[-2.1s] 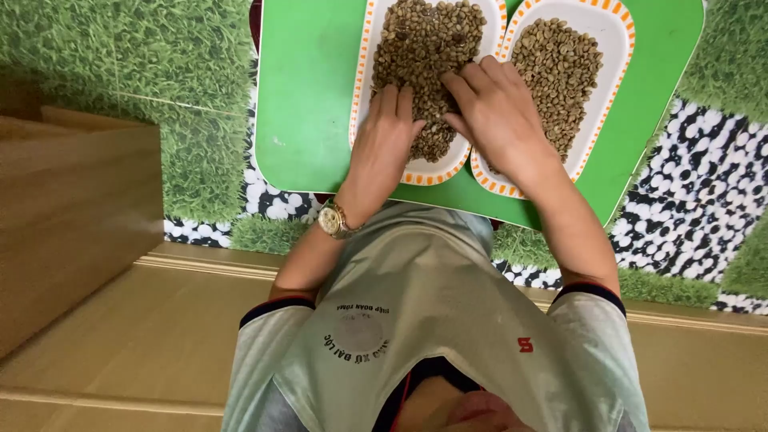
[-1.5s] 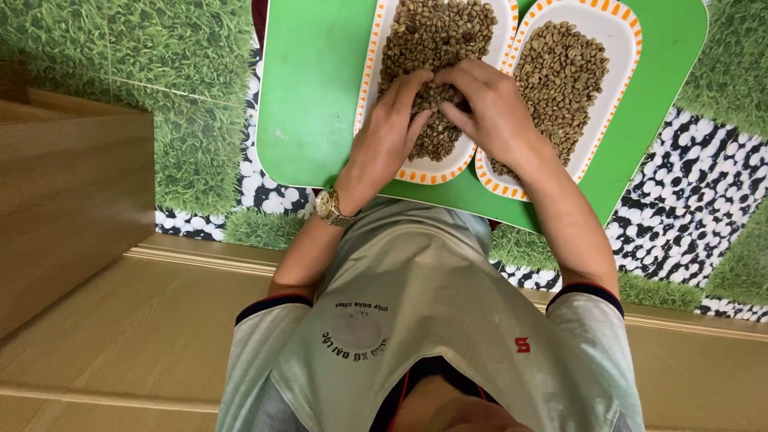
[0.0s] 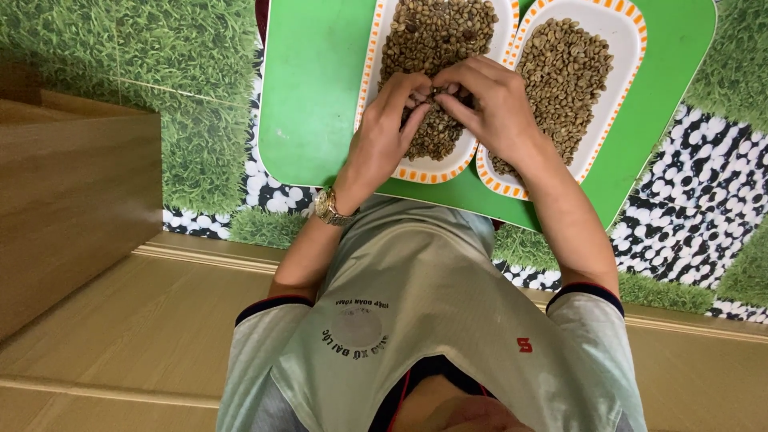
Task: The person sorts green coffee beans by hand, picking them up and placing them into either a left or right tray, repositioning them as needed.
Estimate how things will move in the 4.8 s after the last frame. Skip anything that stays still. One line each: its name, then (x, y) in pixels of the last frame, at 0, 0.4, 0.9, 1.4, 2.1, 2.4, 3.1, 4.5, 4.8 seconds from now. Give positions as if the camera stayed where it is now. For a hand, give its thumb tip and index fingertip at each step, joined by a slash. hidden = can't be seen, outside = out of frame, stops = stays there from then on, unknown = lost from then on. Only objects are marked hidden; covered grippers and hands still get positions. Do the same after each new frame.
small bunch of green coffee beans: (432, 94) (432, 93) (432, 91) (426, 94) (425, 95) (424, 95) (427, 94) (563, 147) hidden
left hand: (425, 109)/(425, 81) (420, 108)/(427, 80) (421, 102)/(426, 79) (420, 107)/(428, 70) (422, 105)/(429, 73) (424, 102)/(429, 75) (427, 103)/(432, 76) (531, 171)/(560, 151) (442, 111)/(447, 111)
right hand: (440, 100)/(440, 82) (445, 99)/(440, 81) (443, 99)/(441, 84) (435, 101)/(434, 84) (435, 99)/(433, 86) (434, 98)/(433, 87) (439, 99)/(437, 88) (569, 150)/(579, 145) (544, 152)/(551, 150)

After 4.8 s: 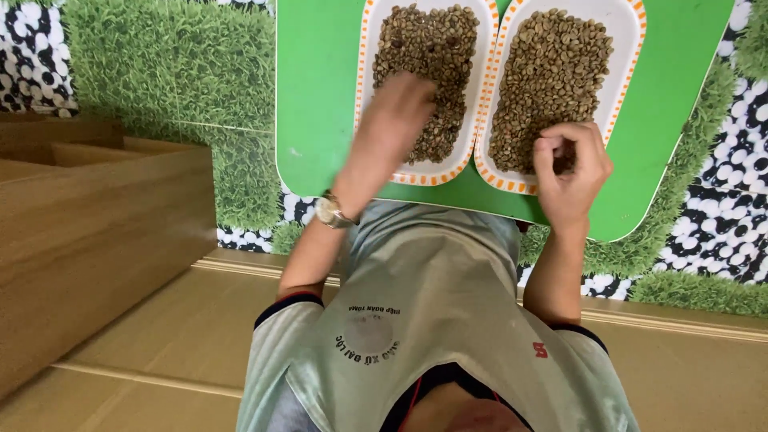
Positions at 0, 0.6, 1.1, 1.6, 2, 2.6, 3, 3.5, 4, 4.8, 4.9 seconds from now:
left hand: (428, 107)/(433, 106) (412, 86)/(422, 65) (415, 84)/(423, 66) (416, 82)/(418, 74) (416, 78)/(418, 72) (517, 138)/(537, 139) (508, 136)/(528, 133) (450, 113)/(459, 102) (402, 79)/(404, 59) (410, 73)/(416, 60) (412, 72)/(415, 62)
right hand: (540, 138)/(547, 136) (526, 140)/(531, 139) (524, 142)/(529, 142) (523, 142)/(528, 142) (524, 141)/(529, 141) (529, 141)/(527, 136) (530, 139)/(529, 139) (532, 138)/(539, 140) (529, 140)/(535, 140) stops

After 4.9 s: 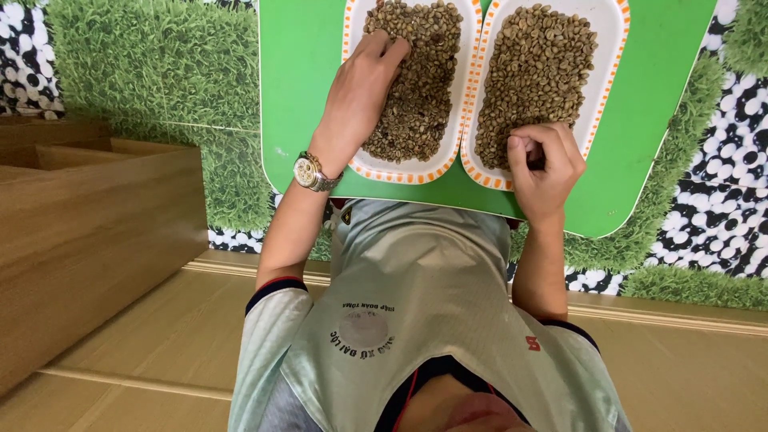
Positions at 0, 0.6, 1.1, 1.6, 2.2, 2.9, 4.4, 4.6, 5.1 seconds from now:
left hand: (397, 67)/(399, 57) (397, 69)/(403, 55) (397, 71)/(401, 59) (402, 59)/(403, 53) (507, 110)/(525, 112) (438, 95)/(450, 70) (417, 109)/(450, 84) (481, 140)/(507, 137) (505, 145)/(532, 135)
right hand: (514, 136)/(518, 137) (512, 136)/(516, 137) (512, 136)/(516, 137) (513, 137)/(517, 138) (520, 136)/(545, 121) (520, 133)/(542, 118) (512, 136)/(522, 129) (505, 141)/(516, 131) (515, 138)/(530, 124)

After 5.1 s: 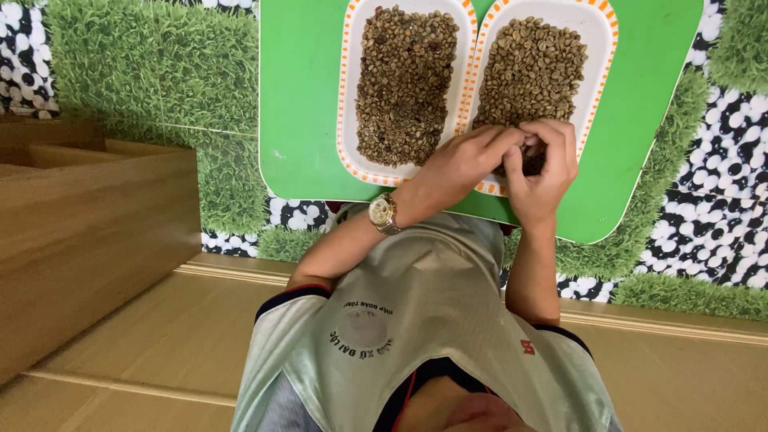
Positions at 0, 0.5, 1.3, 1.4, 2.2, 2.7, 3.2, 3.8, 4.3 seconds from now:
left hand: (499, 147)/(525, 136) (403, 90)/(397, 71) (399, 99)/(402, 68) (397, 99)/(402, 64) (409, 94)/(406, 44) (406, 90)/(403, 48) (406, 88)/(403, 48) (403, 81)/(405, 41) (399, 75)/(405, 44)
right hand: (508, 140)/(523, 127) (473, 137)/(491, 119) (441, 89)/(423, 59) (438, 95)/(423, 69) (422, 81)/(413, 59) (422, 76)/(413, 61) (418, 79)/(412, 64) (426, 70)/(416, 68) (419, 70)/(414, 67)

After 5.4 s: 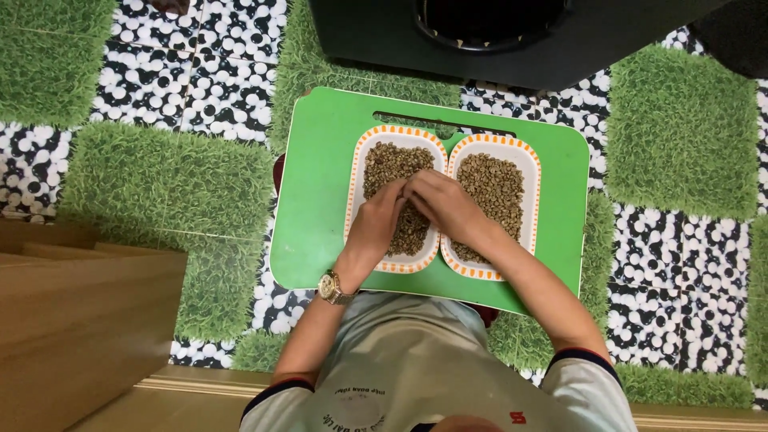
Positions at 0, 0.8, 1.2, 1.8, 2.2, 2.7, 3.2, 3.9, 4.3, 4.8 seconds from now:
left hand: (404, 197)/(408, 179) (437, 231)/(478, 207) (473, 239)/(504, 204) (379, 197)/(378, 190) (383, 196)/(384, 182) (381, 194)/(381, 185) (381, 195)/(383, 183) (432, 226)/(439, 217) (470, 243)/(488, 234) (371, 200)/(373, 186)
right hand: (411, 194)/(410, 196) (467, 233)/(471, 231) (494, 231)/(498, 223) (479, 225)/(482, 221) (468, 244)/(473, 240) (473, 243)/(479, 240) (473, 241)/(478, 242) (475, 239)/(479, 240) (491, 237)/(491, 229) (483, 240)/(490, 231)

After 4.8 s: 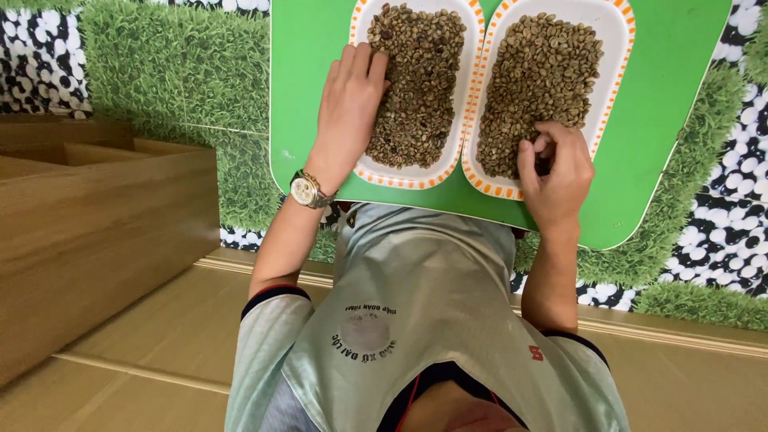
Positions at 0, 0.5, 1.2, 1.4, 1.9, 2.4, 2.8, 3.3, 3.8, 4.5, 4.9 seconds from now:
left hand: (380, 81)/(383, 60) (385, 73)/(388, 61) (431, 112)/(439, 108) (488, 137)/(508, 136) (413, 151)/(401, 130) (410, 104)/(417, 67) (406, 102)/(418, 63) (402, 97)/(409, 82) (401, 96)/(406, 84) (405, 100)/(402, 98) (408, 101)/(413, 96)

